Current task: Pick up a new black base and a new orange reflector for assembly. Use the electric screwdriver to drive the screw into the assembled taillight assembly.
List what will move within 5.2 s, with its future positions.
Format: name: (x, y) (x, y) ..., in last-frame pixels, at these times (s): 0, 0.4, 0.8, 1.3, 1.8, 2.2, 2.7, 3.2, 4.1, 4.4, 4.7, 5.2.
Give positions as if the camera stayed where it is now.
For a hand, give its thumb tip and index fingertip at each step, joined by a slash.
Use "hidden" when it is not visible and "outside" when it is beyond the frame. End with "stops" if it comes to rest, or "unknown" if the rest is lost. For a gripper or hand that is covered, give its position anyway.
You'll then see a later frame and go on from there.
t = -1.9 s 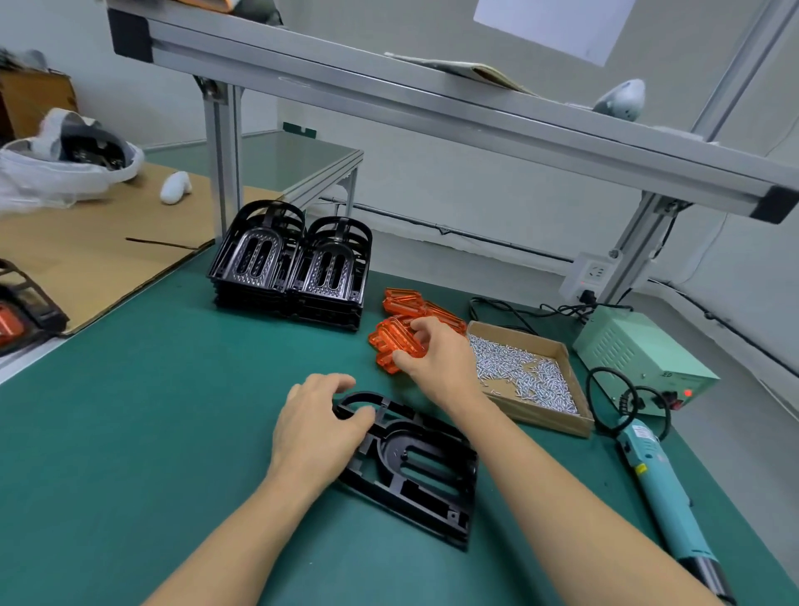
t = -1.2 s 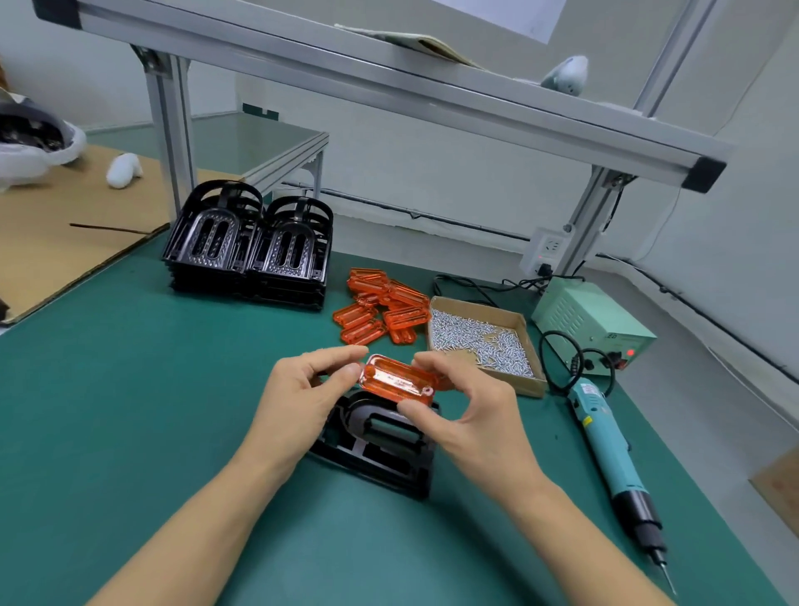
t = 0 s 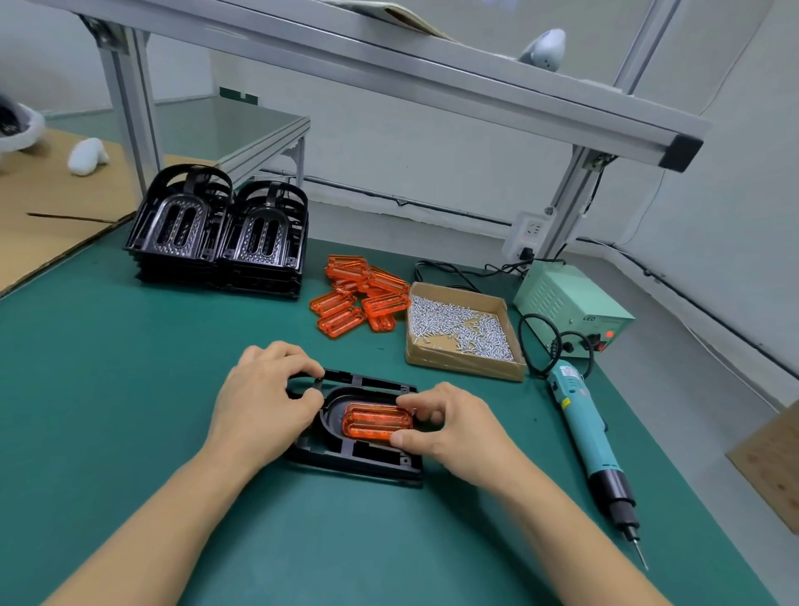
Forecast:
teal electric screwdriver: (591, 441) (591, 441) (591, 441) (591, 441) (591, 441) (590, 436) (605, 427) (639, 361) (668, 347) (665, 321) (639, 304) (630, 309)
small silver screw: hidden hidden hidden hidden hidden hidden hidden hidden (457, 328) (422, 351) (416, 358) (417, 363)
left hand: (310, 387)/(326, 375) (311, 386)/(326, 374) (313, 384)/(324, 372) (302, 377)/(309, 375) (371, 412)/(372, 414) (374, 401)/(376, 398) (423, 327)/(433, 331) (444, 342)/(443, 342) (458, 335)/(456, 330) (421, 358)/(429, 348) (414, 364)/(425, 355) (413, 371)/(424, 362)
right hand: (387, 432)/(393, 390) (385, 438)/(393, 409) (392, 439)/(388, 400) (399, 438)/(393, 397) (399, 429)/(388, 408) (558, 417)/(586, 386) (581, 433)/(583, 422) (610, 340)/(612, 316) (634, 314)/(644, 310) (626, 280)/(639, 288) (594, 264)/(606, 270) (580, 267)/(595, 272)

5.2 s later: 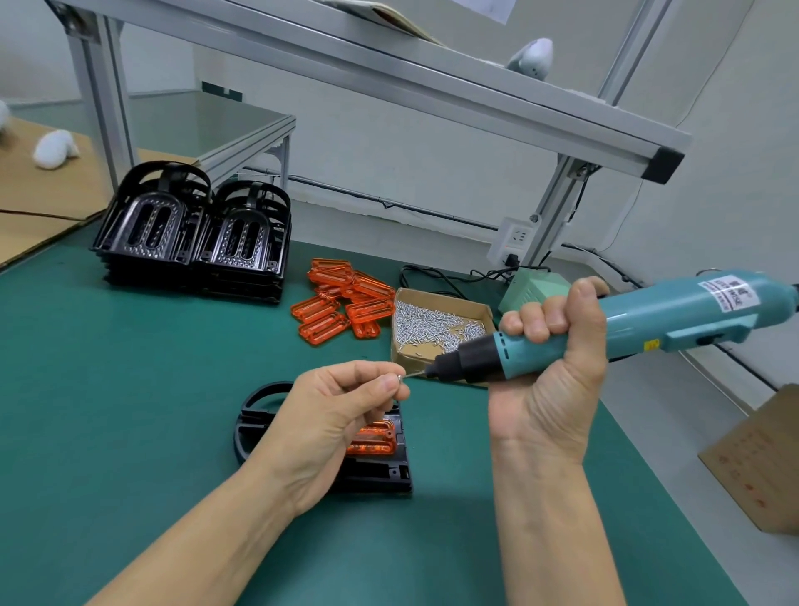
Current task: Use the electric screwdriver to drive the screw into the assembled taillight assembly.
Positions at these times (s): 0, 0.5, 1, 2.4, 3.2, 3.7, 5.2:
teal electric screwdriver: (621, 326) (611, 335) (589, 331) (456, 301) (456, 307) (464, 311) (581, 359)
small silver screw: (402, 377) (404, 382) (391, 374) (387, 429) (386, 432) (386, 433) hidden
left hand: (398, 386)/(409, 375) (403, 389)/(414, 378) (400, 396)/(400, 356) (353, 423)/(404, 422) (351, 425)/(402, 425) (352, 426)/(400, 426) (423, 343)/(423, 349)
right hand: (569, 280)/(585, 286) (560, 296)/(573, 294) (543, 287)/(558, 291) (410, 307)/(420, 293) (401, 317)/(418, 320) (415, 323)/(419, 295) (522, 337)/(538, 330)

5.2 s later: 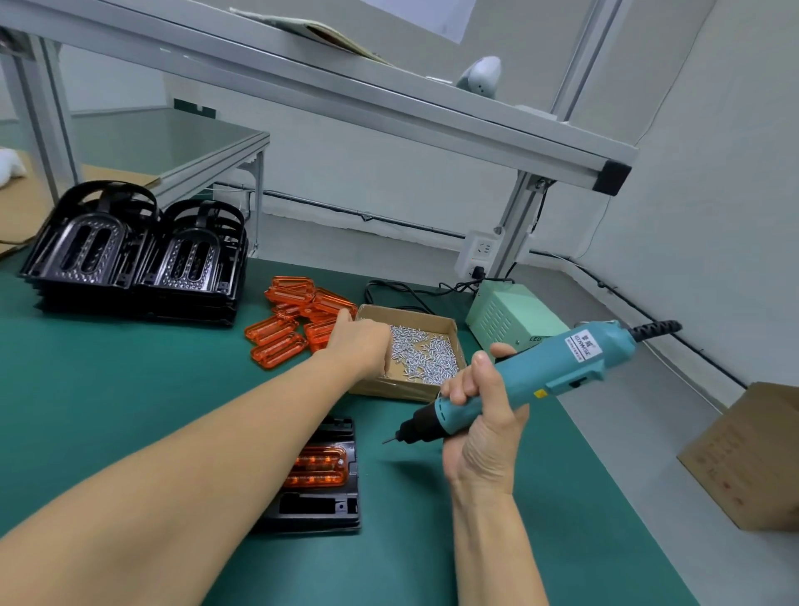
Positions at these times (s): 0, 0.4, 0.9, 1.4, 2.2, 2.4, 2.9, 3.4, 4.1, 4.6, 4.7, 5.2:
black plastic base: (306, 477) (306, 477) (306, 477) (306, 477) (306, 477) (306, 477) (290, 470) (295, 474) (292, 473) (289, 474) (291, 475) (282, 479)
teal electric screwdriver: (522, 379) (518, 380) (526, 377) (492, 348) (486, 352) (477, 355) (404, 333) (332, 318) (314, 313) (263, 300) (288, 308) (281, 321)
small silver screw: hidden hidden (338, 397) (306, 413) (310, 419) (310, 420) (277, 454) hidden hidden hidden hidden hidden
left hand: (383, 361)/(384, 367) (385, 355)/(385, 364) (344, 409)/(345, 392) (303, 418)/(316, 408) (305, 426)/(318, 415) (302, 424)/(315, 416) (267, 411)/(281, 393) (267, 427)/(286, 407) (265, 432)/(287, 416) (264, 436)/(278, 437) (264, 436)/(287, 424) (264, 435)/(259, 456)
right hand: (471, 355)/(487, 348) (467, 354)/(482, 350) (481, 343)/(501, 341) (462, 309)/(477, 307) (446, 318)/(463, 308) (439, 324)/(454, 313) (363, 320)/(377, 305) (294, 326)/(305, 308) (270, 336)/(279, 310) (222, 345)/(227, 316) (246, 340)/(258, 311) (227, 361)/(250, 347)

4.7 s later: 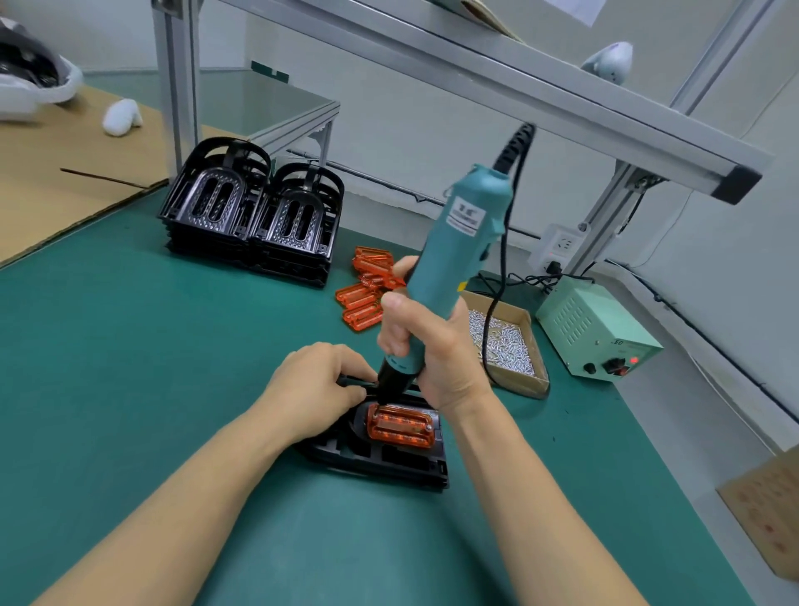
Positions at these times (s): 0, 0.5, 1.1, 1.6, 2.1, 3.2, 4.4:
teal electric screwdriver: (441, 275) (443, 286) (485, 298) (483, 296) (595, 307) (606, 459) (610, 448)
left hand: (363, 391)/(384, 383) (362, 390)/(369, 406) (374, 391)/(399, 387) (378, 386)/(402, 376) (364, 368)/(384, 358) (357, 371)/(375, 360) (384, 415)/(384, 374)
right hand: (379, 300)/(390, 275) (367, 316)/(390, 306) (410, 319)/(416, 291) (417, 300)/(433, 285) (548, 276)/(559, 292) (572, 420)/(608, 447) (431, 379)/(435, 335)

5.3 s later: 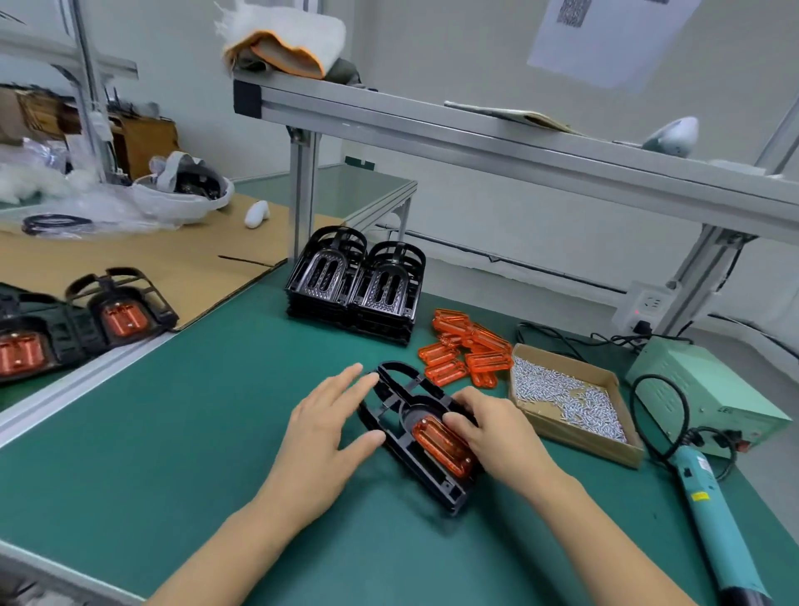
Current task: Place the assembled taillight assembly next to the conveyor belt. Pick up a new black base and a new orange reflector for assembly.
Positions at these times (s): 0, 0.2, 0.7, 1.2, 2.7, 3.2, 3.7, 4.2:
black plastic base: (422, 435) (369, 411) (198, 363) (103, 311) (122, 305) (137, 311) stops
orange reflector: (442, 447) (382, 424) (191, 375) (93, 320) (116, 309) stops
left hand: (382, 428)/(380, 365) (353, 412)/(310, 348) (197, 377)/(121, 310) (72, 309)/(35, 261) (93, 289)/(49, 263) (240, 291)/(228, 255) (320, 300)/(312, 271) (357, 312)/(353, 281)
right hand: (442, 407)/(446, 397) (395, 386)/(402, 382) (223, 341)/(242, 353) (144, 318)/(124, 299) (154, 308)/(171, 275) (281, 332)/(290, 295) (403, 311)/(419, 288) (415, 297)/(422, 303)

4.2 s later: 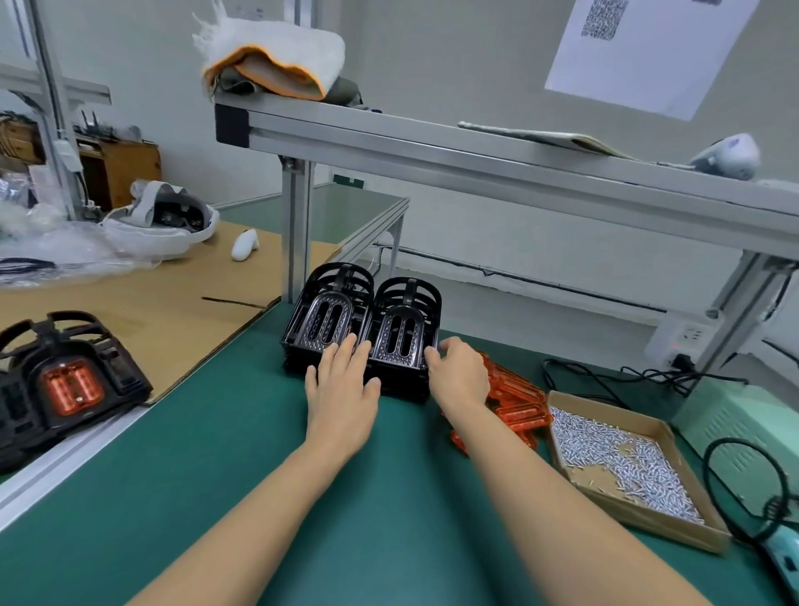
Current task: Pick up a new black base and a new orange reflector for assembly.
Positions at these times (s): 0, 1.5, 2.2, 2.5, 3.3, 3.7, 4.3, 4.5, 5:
black plastic base: (403, 325) (500, 510) (499, 584) (502, 593) outside outside (498, 595) (499, 598) outside
orange reflector: hidden (489, 447) (489, 447) (468, 434) (573, 553) (588, 560) outside outside outside
left hand: (370, 370)/(363, 331) (422, 407)/(424, 402) (475, 517)/(479, 488) (474, 498)/(479, 500) (551, 504)/(568, 488) (548, 531)/(557, 492) (458, 509)/(491, 501) (453, 508)/(486, 505) (529, 561)/(520, 535)
right hand: (434, 345)/(441, 351) (555, 550)/(537, 531) (498, 463)/(493, 456) (452, 434)/(462, 428) (586, 580)/(577, 575) outside/(601, 575) outside/(565, 597) outside/(549, 593) outside/(551, 573)

